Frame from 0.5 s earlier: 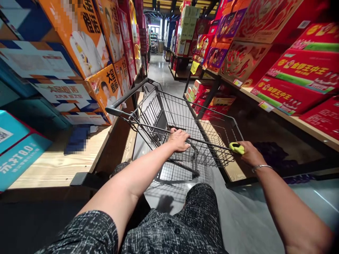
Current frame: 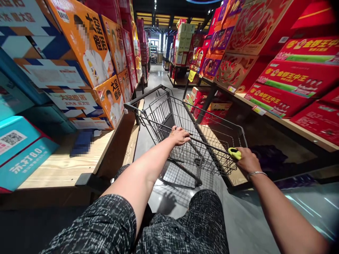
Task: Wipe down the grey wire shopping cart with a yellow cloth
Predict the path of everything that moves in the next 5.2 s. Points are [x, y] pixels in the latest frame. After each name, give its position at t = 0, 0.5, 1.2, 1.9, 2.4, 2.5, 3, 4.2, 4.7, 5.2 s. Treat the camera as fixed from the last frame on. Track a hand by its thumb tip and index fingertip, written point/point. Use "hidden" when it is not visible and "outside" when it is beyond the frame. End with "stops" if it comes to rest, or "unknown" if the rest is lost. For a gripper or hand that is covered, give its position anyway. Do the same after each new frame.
grey wire shopping cart: [186, 134] [186, 134] [183, 136] [182, 135] [182, 133] [183, 133] [181, 131] [180, 131] [178, 128] [177, 128]
yellow cloth: [234, 153] [197, 153] [214, 160] [171, 159] [190, 159] [181, 160] [186, 160] [166, 173] [174, 164] [174, 176]
left hand: [191, 139]/[189, 138] [191, 147]/[192, 146] [171, 141]/[172, 140] [158, 139]/[162, 140] [158, 140]/[163, 138] [158, 140]/[163, 138] [155, 139]/[160, 138] [161, 144]/[162, 143] [159, 146]/[157, 146] [157, 145]/[156, 147]
right hand: [238, 157]/[233, 150] [199, 156]/[196, 150] [214, 165]/[208, 158] [172, 165]/[165, 164] [191, 166]/[183, 160] [180, 165]/[173, 159] [183, 168]/[177, 166] [165, 183]/[159, 183] [172, 175]/[166, 174] [169, 183]/[167, 184]

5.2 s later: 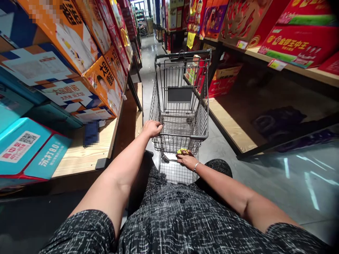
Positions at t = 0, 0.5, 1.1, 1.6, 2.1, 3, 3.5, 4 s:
grey wire shopping cart: [179, 104] [178, 103] [176, 105] [174, 104] [170, 103] [167, 101] [172, 101] [180, 100]
yellow cloth: [183, 152] [189, 134] [189, 153] [189, 141] [180, 150] [193, 102] [177, 133] [173, 147]
left hand: [162, 126]/[161, 128] [171, 130]/[171, 128] [186, 139]/[186, 133] [177, 132]/[176, 133] [182, 132]/[181, 136] [174, 128]/[175, 137] [164, 122]/[166, 136] [163, 121]/[163, 134]
right hand: [179, 158]/[177, 159] [190, 142]/[182, 141] [186, 160]/[182, 160] [188, 150]/[182, 148] [178, 158]/[175, 160] [193, 108]/[188, 106] [176, 140]/[171, 135] [173, 152]/[169, 152]

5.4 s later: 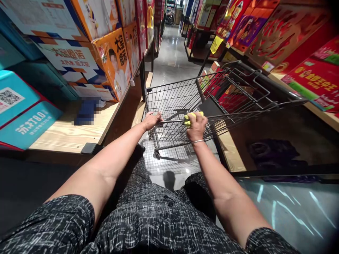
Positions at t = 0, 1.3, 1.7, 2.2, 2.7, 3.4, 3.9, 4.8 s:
grey wire shopping cart: [207, 109] [205, 112] [205, 109] [206, 110] [205, 113] [205, 115] [202, 116] [204, 113]
yellow cloth: [192, 118] [190, 128] [185, 133] [194, 131] [203, 127] [219, 119] [215, 120] [221, 128]
left hand: [162, 110]/[164, 125] [173, 121]/[171, 122] [171, 121]/[170, 120] [165, 114]/[163, 119] [163, 114]/[161, 118] [177, 124]/[179, 119] [184, 125]/[187, 114] [174, 114]/[178, 111]
right hand: [190, 124]/[187, 116] [185, 135]/[180, 132] [185, 139]/[181, 138] [192, 137]/[188, 135] unknown

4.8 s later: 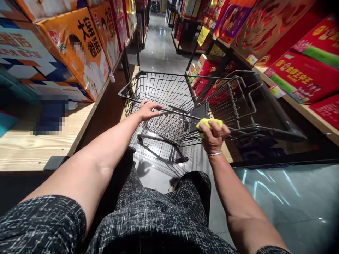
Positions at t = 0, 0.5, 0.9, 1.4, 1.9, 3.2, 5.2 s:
grey wire shopping cart: [191, 111] [191, 112] [189, 111] [194, 114] [186, 110] [184, 119] [149, 109]
yellow cloth: [208, 125] [177, 140] [243, 131] [181, 142] [248, 134] [282, 147] [169, 92]
left hand: [160, 113]/[163, 109] [161, 110]/[163, 110] [171, 121]/[174, 110] [188, 127]/[192, 116] [187, 126]/[191, 117] [184, 121]/[184, 122] [134, 117]/[121, 86]
right hand: [203, 130]/[200, 125] [175, 146]/[171, 144] [229, 136]/[229, 131] [181, 149]/[177, 144] [239, 138]/[239, 134] [287, 159]/[273, 139] [165, 100]/[163, 94]

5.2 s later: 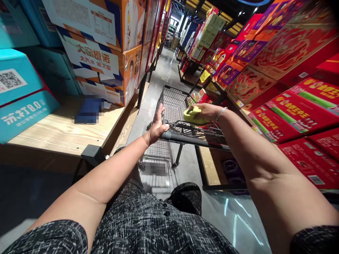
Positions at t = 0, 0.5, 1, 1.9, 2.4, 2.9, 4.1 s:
grey wire shopping cart: [180, 123] [181, 122] [183, 124] [185, 125] [186, 126] hidden [190, 125]
yellow cloth: [193, 114] [188, 127] [232, 137] [231, 144] [220, 152] [178, 141] [230, 152]
left hand: [167, 127]/[162, 103] [166, 125]/[158, 103] [166, 126]/[165, 106] [165, 125]/[165, 105] [164, 124]/[170, 119] unknown
right hand: [189, 119]/[187, 114] [193, 130]/[184, 131] [235, 139]/[229, 135] [228, 148]/[225, 140] [207, 156]/[220, 147] [172, 149]/[168, 144] [232, 157]/[226, 146]

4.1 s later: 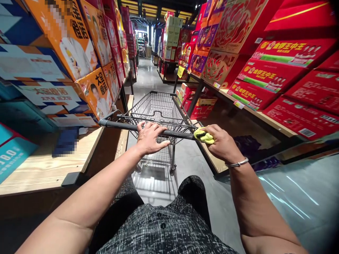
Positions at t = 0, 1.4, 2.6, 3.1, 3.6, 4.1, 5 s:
grey wire shopping cart: [158, 123] [158, 129] [172, 132] [179, 139] [185, 143] [172, 148] [174, 141]
yellow cloth: [203, 136] [181, 136] [186, 134] [171, 130] [167, 130] [161, 110] [167, 111]
left hand: [169, 141]/[167, 131] [176, 157]/[177, 144] [119, 115]/[123, 113] [147, 127]/[148, 114] [152, 117]/[144, 106] [147, 114]/[143, 103] [148, 114]/[145, 103]
right hand: [207, 140]/[198, 132] [179, 142]/[176, 137] [188, 138]/[184, 131] [173, 135]/[170, 127] [167, 133]/[164, 124] [161, 113]/[159, 107] [168, 114]/[164, 111]

